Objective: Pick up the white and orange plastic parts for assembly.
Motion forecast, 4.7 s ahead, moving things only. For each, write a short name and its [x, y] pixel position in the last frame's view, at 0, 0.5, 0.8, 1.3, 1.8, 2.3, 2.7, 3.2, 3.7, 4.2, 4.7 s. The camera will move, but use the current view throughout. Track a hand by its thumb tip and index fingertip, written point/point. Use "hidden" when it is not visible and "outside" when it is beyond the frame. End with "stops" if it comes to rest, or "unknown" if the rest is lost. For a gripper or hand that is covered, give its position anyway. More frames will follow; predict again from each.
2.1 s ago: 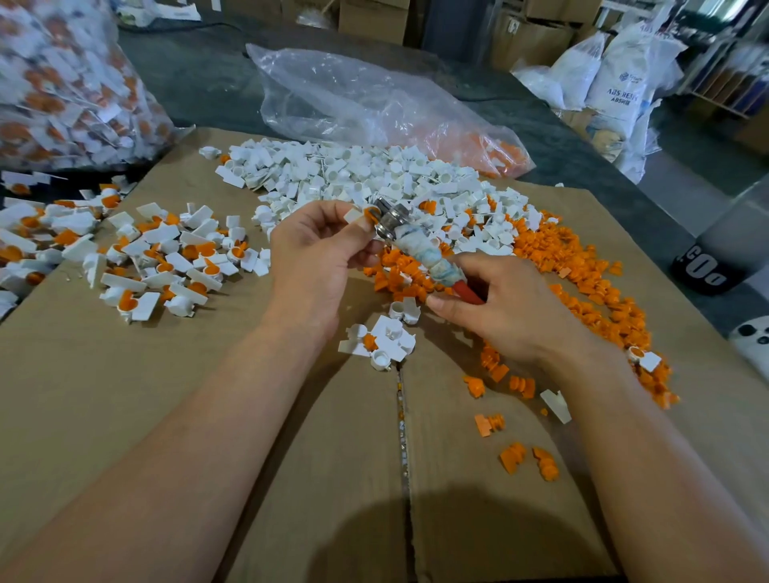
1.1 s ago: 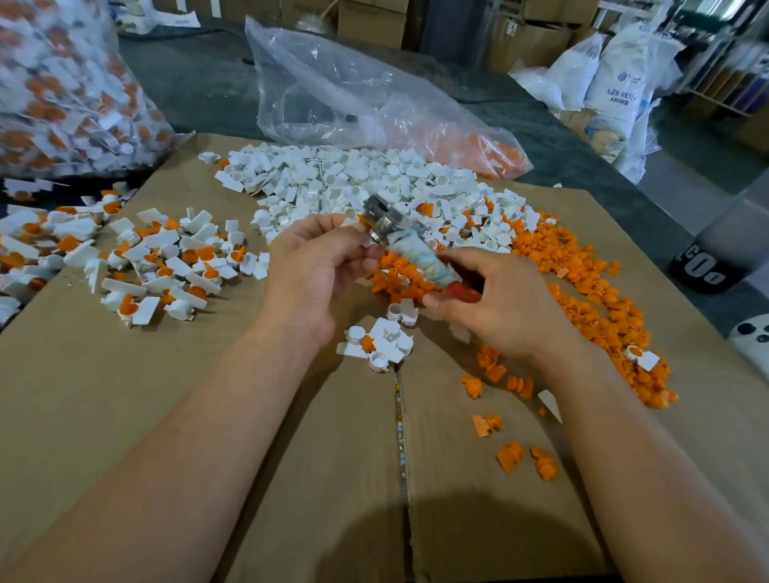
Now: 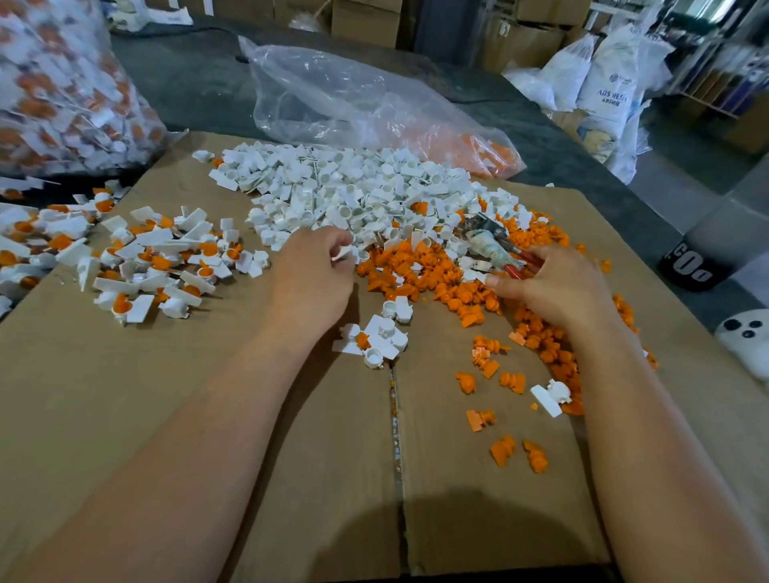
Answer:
pliers with red and black handles and cloth wrap: [497, 252] [496, 258] [493, 261] [492, 259] [512, 264] stops
white plastic part: hidden hidden [342, 258] [378, 260] [382, 261] [367, 264] [385, 270] [401, 267] [406, 273] [392, 261] [391, 267]
left hand: [344, 250]/[347, 222] [341, 263]/[341, 249] [347, 261]/[346, 254] [370, 246]/[382, 249] [375, 244]/[390, 244] [381, 280]/[393, 251] [389, 279]/[395, 255] [403, 282]/[408, 250] [409, 281]/[422, 249] [400, 271]/[409, 250] [403, 282]/[400, 271]
right hand: [481, 273]/[519, 254] [473, 279]/[513, 269] [470, 277]/[512, 269] [468, 271]/[513, 276] [431, 266]/[426, 242] [420, 270]/[420, 266] [402, 261]/[407, 253] [408, 256]/[413, 257] [410, 263]/[419, 269] [394, 275]/[393, 244] [396, 283]/[399, 252]

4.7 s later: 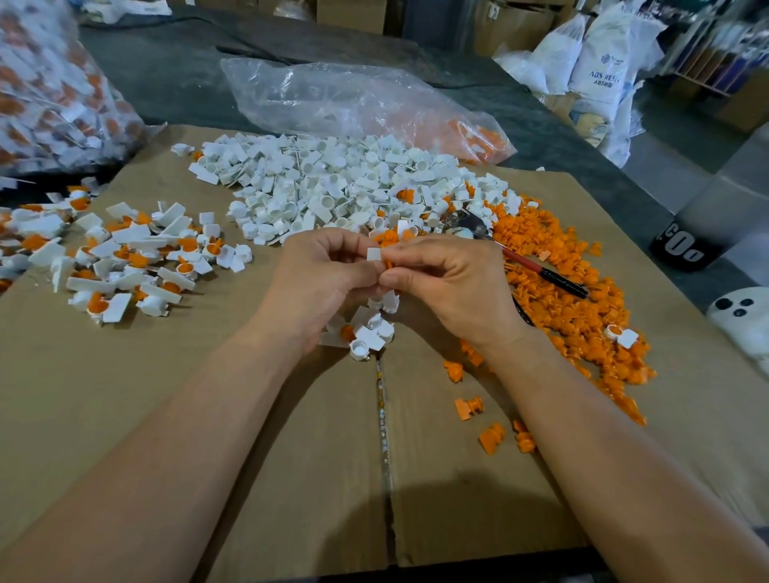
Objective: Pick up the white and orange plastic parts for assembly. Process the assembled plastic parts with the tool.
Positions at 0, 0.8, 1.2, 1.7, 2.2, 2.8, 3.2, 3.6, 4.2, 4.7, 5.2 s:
pliers with red and black handles and cloth wrap: [497, 249] [497, 249] [497, 249] [497, 249] [497, 249] [497, 249] [491, 253] [486, 257] [488, 244] [486, 205] [418, 238]
white plastic part: [375, 256] [375, 258] [377, 258] [376, 258] [375, 256] [379, 262] [373, 254] [370, 251] [369, 250] [344, 216] [336, 201]
orange plastic insert: [387, 262] [388, 266] [390, 265] [390, 265] [389, 263] [394, 267] [386, 259] [384, 256] [383, 255] [360, 217] [351, 200]
left hand: [388, 271]/[384, 260] [383, 276]/[379, 271] [389, 272]/[382, 271] [390, 270]/[378, 266] [389, 269]/[374, 267] [387, 279]/[383, 273] [381, 267]/[369, 263] [381, 265]/[369, 262] [382, 263]/[369, 259] [359, 222]/[348, 220] [348, 206]/[341, 208]
right hand: [381, 273]/[383, 241] [382, 278]/[377, 232] [384, 283]/[384, 222] [384, 281]/[381, 233] [383, 287]/[379, 244] [387, 280]/[387, 231] [426, 244]/[438, 206] [466, 288]/[512, 236] [500, 273]/[511, 230] [475, 221]/[486, 192] [408, 258]/[414, 220]

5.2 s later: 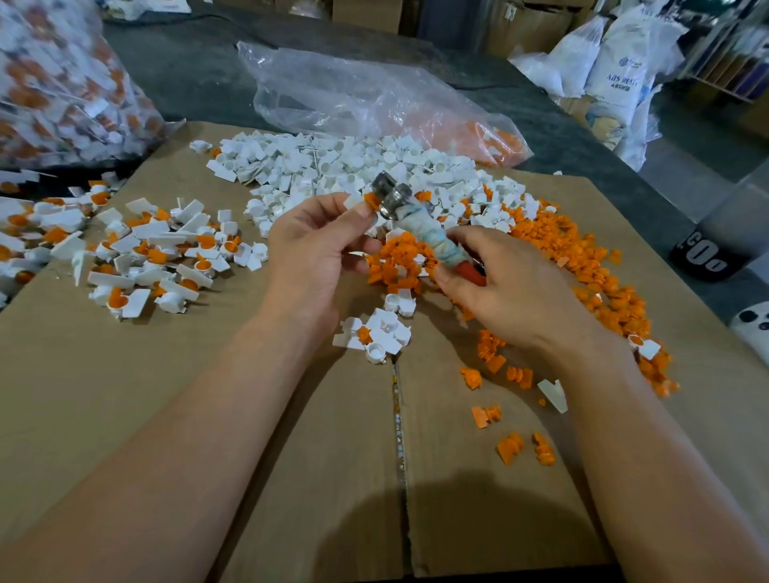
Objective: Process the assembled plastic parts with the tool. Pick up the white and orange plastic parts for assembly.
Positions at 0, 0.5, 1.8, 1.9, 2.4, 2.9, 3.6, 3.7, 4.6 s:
pliers with red and black handles and cloth wrap: [440, 242] [436, 251] [422, 257] [421, 258] [487, 229] [503, 245] [500, 255] [500, 255] [520, 260]
white plastic part: [357, 202] [353, 203] [347, 221] [349, 219] [312, 193] [186, 200] hidden hidden hidden
orange plastic insert: [373, 201] [369, 202] [360, 219] [361, 217] [319, 187] [184, 189] hidden hidden hidden
left hand: [369, 207]/[363, 209] [365, 209]/[361, 210] [357, 231]/[357, 224] [358, 227]/[355, 223] [311, 186]/[320, 192] [216, 187]/[232, 192] [320, 251]/[315, 212] [316, 252]/[314, 221] [374, 270]/[380, 245]
right hand: [428, 261]/[434, 223] [419, 269]/[423, 239] [413, 277]/[418, 267] [411, 281]/[418, 265] [476, 249]/[494, 215] [489, 271]/[523, 234] [479, 284]/[519, 248] [477, 285]/[519, 246] [402, 280]/[395, 267]

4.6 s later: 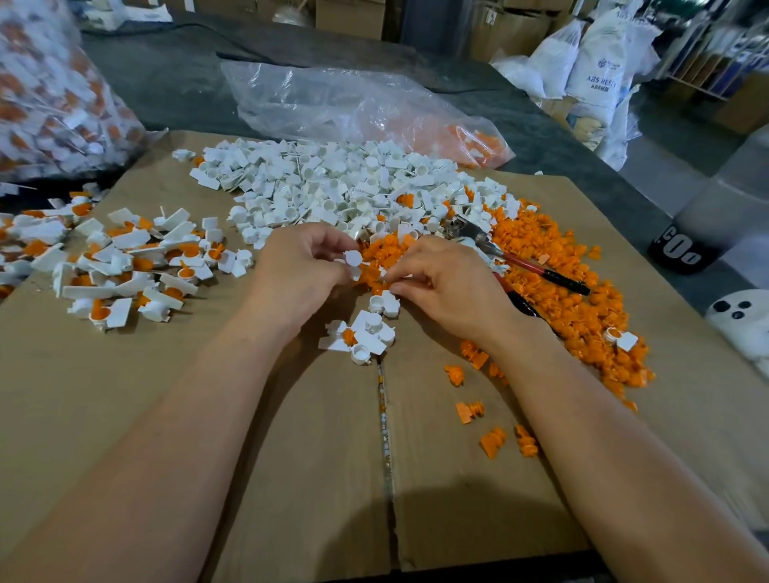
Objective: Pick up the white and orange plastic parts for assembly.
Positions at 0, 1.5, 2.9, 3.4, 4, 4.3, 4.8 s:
white plastic part: [352, 260] [371, 269] [383, 256] [385, 253] [386, 253] [388, 263] [378, 252]
left hand: [357, 272]/[362, 248] [379, 274]/[383, 259] [397, 271]/[394, 251] [396, 266]/[394, 249] [394, 268]/[396, 253] [397, 269]/[399, 256] [390, 264]/[389, 250]
right hand: [386, 281]/[379, 270] [392, 252]/[397, 250] [393, 255]/[395, 260] [394, 251]/[398, 263] [395, 257]/[401, 267] [394, 260]/[400, 276] [390, 262]/[390, 242]

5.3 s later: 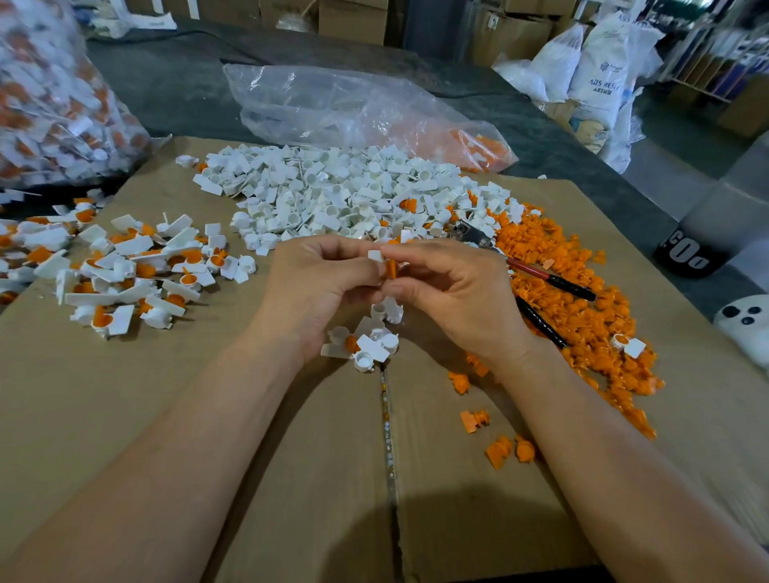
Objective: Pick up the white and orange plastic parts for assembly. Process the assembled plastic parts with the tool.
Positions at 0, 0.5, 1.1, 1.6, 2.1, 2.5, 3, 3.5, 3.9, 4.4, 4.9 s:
pliers with red and black handles and cloth wrap: [502, 264] [502, 264] [502, 264] [502, 264] [502, 264] [502, 264] [489, 265] [499, 220] [443, 246] [421, 256] [420, 256]
white plastic part: [377, 260] [378, 270] [379, 260] [378, 264] [379, 271] [378, 263] [371, 256] [355, 239] [340, 221] stops
orange plastic insert: [392, 268] [390, 279] [393, 270] [393, 271] [395, 279] [391, 269] [386, 261] [370, 241] [356, 220] stops
left hand: [386, 272]/[387, 258] [388, 290]/[384, 277] [391, 279]/[385, 266] [389, 285]/[381, 272] [392, 292]/[388, 279] [389, 279]/[379, 269] [383, 268]/[374, 259] [370, 251]/[360, 241] [355, 227]/[349, 221] stops
right hand: [383, 280]/[381, 236] [384, 290]/[385, 253] [387, 292]/[395, 228] [385, 288]/[391, 230] [389, 290]/[388, 251] [391, 278]/[395, 228] [475, 302]/[517, 255] [513, 256]/[513, 204] [459, 279]/[440, 226] [438, 292]/[419, 247] [439, 291]/[409, 244]

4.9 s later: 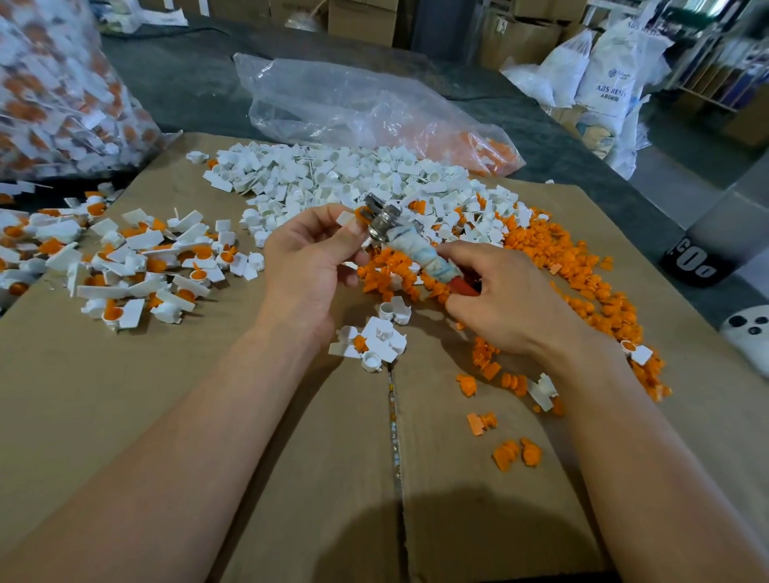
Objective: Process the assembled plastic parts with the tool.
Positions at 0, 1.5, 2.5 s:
pliers with red and black handles and cloth wrap: [430, 257] [415, 263] [478, 259]
white plastic part: [347, 219] [341, 231] [239, 213]
orange plastic insert: [362, 218] [353, 228] [234, 201]
left hand: [362, 224]/[357, 219] [354, 235]/[349, 230] [253, 214]/[270, 213]
right hand: [447, 293]/[418, 245] [425, 286]/[422, 243] [458, 283]/[496, 245]

